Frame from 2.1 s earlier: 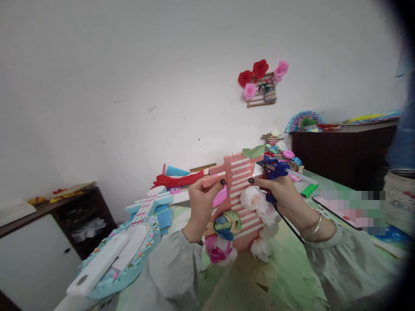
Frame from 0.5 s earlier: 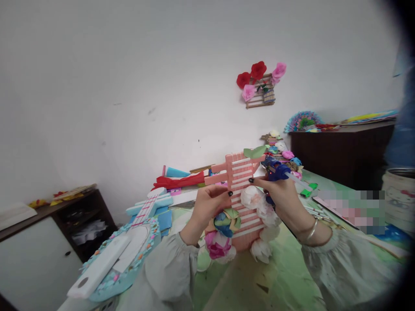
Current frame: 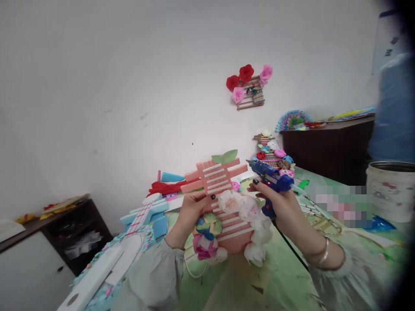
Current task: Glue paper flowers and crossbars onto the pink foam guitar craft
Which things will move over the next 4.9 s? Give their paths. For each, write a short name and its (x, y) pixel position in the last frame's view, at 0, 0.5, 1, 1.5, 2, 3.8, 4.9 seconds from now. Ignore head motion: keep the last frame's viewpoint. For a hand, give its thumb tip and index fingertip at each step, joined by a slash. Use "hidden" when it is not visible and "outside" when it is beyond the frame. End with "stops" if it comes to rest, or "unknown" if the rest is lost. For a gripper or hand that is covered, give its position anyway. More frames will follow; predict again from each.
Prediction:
blue hot glue gun: (272, 177) (269, 190) (262, 184) (260, 185) (258, 186) hidden hidden
left hand: (216, 197)/(217, 191) (214, 196)/(216, 192) (216, 193)/(218, 189) (216, 193)/(217, 189) (215, 193)/(217, 189) (216, 192)/(217, 183) (213, 186)/(211, 182)
right hand: (254, 182)/(255, 184) (253, 199)/(253, 188) (251, 196)/(250, 185) (251, 195)/(255, 192) (250, 195)/(259, 194) unknown

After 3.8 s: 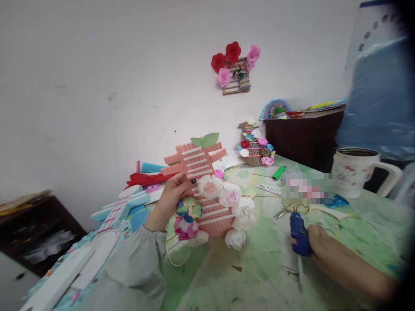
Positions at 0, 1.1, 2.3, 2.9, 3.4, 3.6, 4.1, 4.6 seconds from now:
left hand: (197, 181)/(199, 171) (193, 175)/(192, 171) (174, 171)/(176, 171) stops

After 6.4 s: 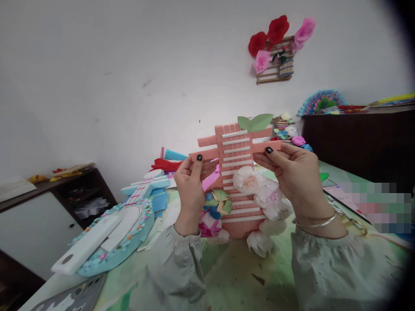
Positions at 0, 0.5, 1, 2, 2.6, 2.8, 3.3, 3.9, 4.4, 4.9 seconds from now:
left hand: (201, 156)/(204, 157) (202, 156)/(204, 157) (202, 156)/(205, 155) (202, 156)/(204, 157) (203, 157)/(195, 149) (199, 156)/(190, 147) (194, 156)/(190, 151) (178, 155)/(184, 156) (201, 219)/(205, 199) (212, 226)/(213, 214)
right hand: (267, 149)/(268, 146) (266, 149)/(267, 146) (266, 150)/(267, 147) (266, 149)/(267, 145) (268, 147)/(270, 144) (278, 145)/(277, 142) (267, 179)/(259, 177) (262, 176)/(258, 180) (262, 173)/(259, 172) (263, 170)/(258, 170)

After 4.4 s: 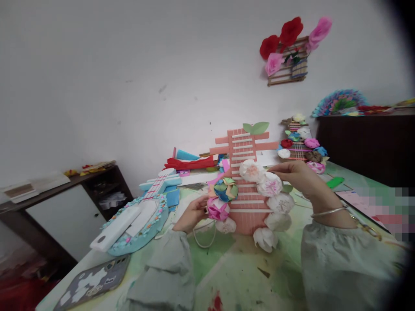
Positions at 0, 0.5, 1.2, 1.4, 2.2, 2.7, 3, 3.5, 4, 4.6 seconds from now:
pink foam guitar with paper flowers: (245, 182) (248, 183) (231, 177) (218, 173) (215, 173) (210, 174) (211, 173) (211, 173) (212, 172) (218, 173)
left hand: (212, 213)/(216, 196) (221, 221)/(222, 210) (212, 203)/(210, 200) (205, 200)/(202, 197) (203, 200)/(200, 197) (200, 199)/(197, 195) (199, 199)/(197, 195) (200, 199)/(197, 196) (200, 199)/(197, 196) (206, 202)/(203, 197)
right hand: (270, 175)/(267, 173) (272, 171)/(267, 171) (281, 158)/(278, 154) (265, 181)/(266, 183) (246, 203)/(250, 207) (247, 197)/(242, 194) (243, 198)/(239, 200) (242, 196)/(244, 204) (244, 178)/(245, 175) (242, 185)/(238, 175)

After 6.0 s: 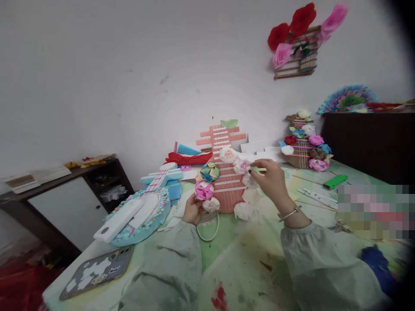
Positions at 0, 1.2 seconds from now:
right hand: (253, 171)/(249, 167) (216, 281)/(211, 278)

